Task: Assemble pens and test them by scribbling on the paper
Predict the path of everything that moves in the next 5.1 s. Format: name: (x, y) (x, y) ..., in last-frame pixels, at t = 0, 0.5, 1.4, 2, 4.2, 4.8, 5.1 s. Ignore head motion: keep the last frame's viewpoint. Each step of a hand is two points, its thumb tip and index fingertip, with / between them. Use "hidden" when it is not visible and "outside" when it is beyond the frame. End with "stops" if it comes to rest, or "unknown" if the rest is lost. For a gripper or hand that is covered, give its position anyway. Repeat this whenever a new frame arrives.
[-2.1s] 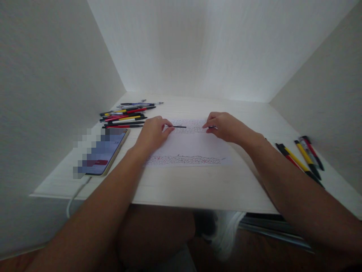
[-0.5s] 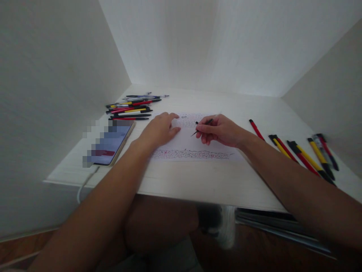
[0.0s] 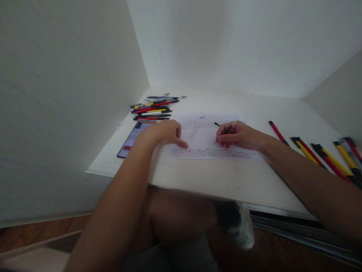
black ink refill: (227, 131) (189, 140) (194, 142) (236, 106) (232, 105) (237, 118) (236, 119)
right hand: (216, 140)/(219, 141) (179, 149)/(182, 148) (184, 149)/(186, 148) (224, 100)/(218, 101) (223, 106)/(227, 108) (224, 122)/(228, 122) (224, 125)/(228, 124)

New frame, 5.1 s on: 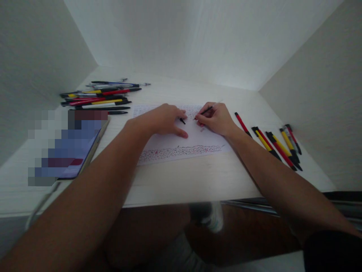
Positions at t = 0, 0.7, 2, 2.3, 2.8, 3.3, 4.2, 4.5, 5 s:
black ink refill: (206, 111) (205, 111) (206, 111) (207, 110) (207, 111) (211, 106) (209, 102) stops
left hand: (186, 136)/(186, 123) (186, 136)/(186, 120) (185, 136)/(186, 119) (185, 137)/(186, 119) (185, 137)/(186, 119) (172, 106)/(172, 106) (184, 104)/(185, 107) stops
right hand: (195, 118)/(198, 117) (194, 118)/(199, 118) (195, 118)/(200, 118) (195, 118)/(200, 117) (197, 117)/(201, 117) (199, 110)/(202, 113) (201, 98)/(204, 104) stops

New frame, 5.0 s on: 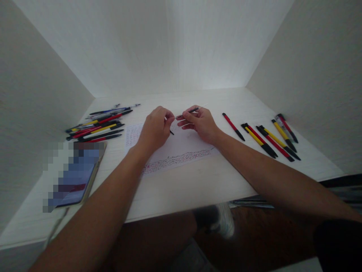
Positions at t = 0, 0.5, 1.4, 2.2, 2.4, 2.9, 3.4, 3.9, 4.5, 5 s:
black ink refill: (191, 112) (196, 110) (201, 104) (197, 108) (195, 111) (185, 111) (185, 115) (186, 121) (175, 125) (162, 118)
clear pen barrel: hidden hidden hidden (174, 118) (173, 119) (179, 126) (182, 123) (184, 129) (171, 130) (160, 123)
left hand: (170, 118)/(171, 121) (167, 115)/(169, 112) (161, 128)/(162, 121) (173, 120)/(165, 118) (174, 125)/(169, 121) (179, 131)/(180, 127) (182, 132)/(183, 127) (186, 141)/(184, 136) (175, 134)/(178, 130) (166, 132)/(165, 127)
right hand: (181, 110)/(186, 114) (182, 111)/(186, 112) (187, 105)/(192, 106) (184, 110)/(186, 112) (183, 116)/(186, 116) (185, 105)/(182, 111) (186, 108)/(194, 87) (183, 108)/(188, 103) (178, 114)/(181, 110) (190, 137)/(185, 135)

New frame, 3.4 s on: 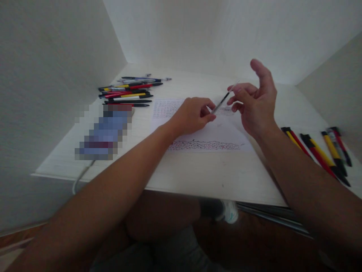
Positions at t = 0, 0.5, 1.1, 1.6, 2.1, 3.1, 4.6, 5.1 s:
black ink refill: (224, 99) (224, 106) (211, 107) (196, 97) (180, 82) (194, 92) (191, 97) (193, 97)
small black pen plunger: (202, 116) (202, 116) (202, 116) (202, 116) (201, 93) (212, 107) (208, 111) (212, 110)
clear pen barrel: (217, 108) (219, 115) (205, 112) (191, 103) (179, 88) (192, 99) stops
left hand: (213, 118)/(215, 113) (217, 128)/(216, 123) (206, 118)/(212, 115) (195, 115)/(196, 109) (195, 98)/(185, 92) (206, 110)/(195, 102) (208, 111)/(193, 105) (210, 113)/(195, 105)
right hand: (231, 90)/(247, 67) (228, 89)/(233, 86) (220, 95)/(222, 93) (219, 127)/(215, 123) (225, 100)/(225, 98) (215, 108)/(218, 102) (213, 110)/(213, 106) (215, 110)/(217, 100)

